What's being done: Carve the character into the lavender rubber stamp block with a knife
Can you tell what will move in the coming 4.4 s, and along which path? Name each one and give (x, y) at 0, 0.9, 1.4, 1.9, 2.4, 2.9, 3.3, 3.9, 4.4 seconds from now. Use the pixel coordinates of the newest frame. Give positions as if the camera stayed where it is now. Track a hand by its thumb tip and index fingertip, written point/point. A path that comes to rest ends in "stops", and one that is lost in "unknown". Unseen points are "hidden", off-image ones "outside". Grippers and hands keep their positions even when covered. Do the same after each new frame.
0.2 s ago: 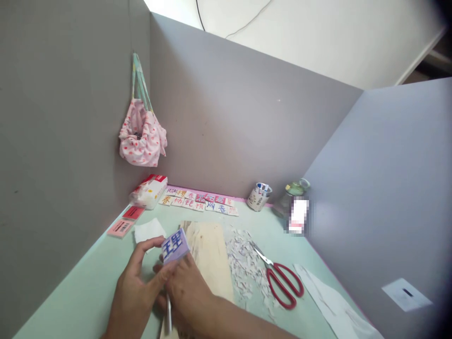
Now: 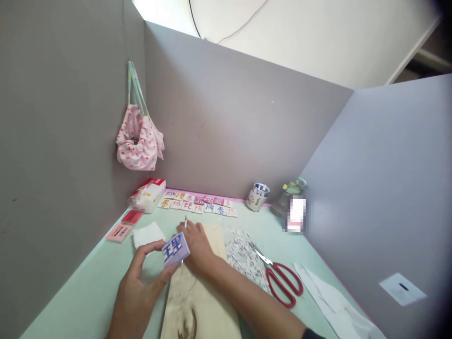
lavender rubber stamp block: (176, 250) (189, 262) (208, 305) (208, 306) (208, 306) (211, 301) (220, 310) stops
silver carving knife: (184, 237) (216, 235) (278, 296) (265, 323) (258, 335) (263, 323) (256, 324) (259, 317) (262, 318)
left hand: (172, 258)/(161, 246) (186, 269)/(177, 257) (200, 318)/(207, 293) (202, 318)/(207, 289) (202, 317)/(207, 288) (201, 315)/(207, 288) (208, 316)/(219, 300) stops
right hand: (175, 245)/(176, 232) (209, 230)/(211, 219) (254, 271)/(244, 263) (237, 307)/(234, 311) (238, 314)/(231, 315) (240, 299)/(234, 296) (227, 304)/(231, 299) (231, 300)/(230, 292) (234, 293)/(231, 293)

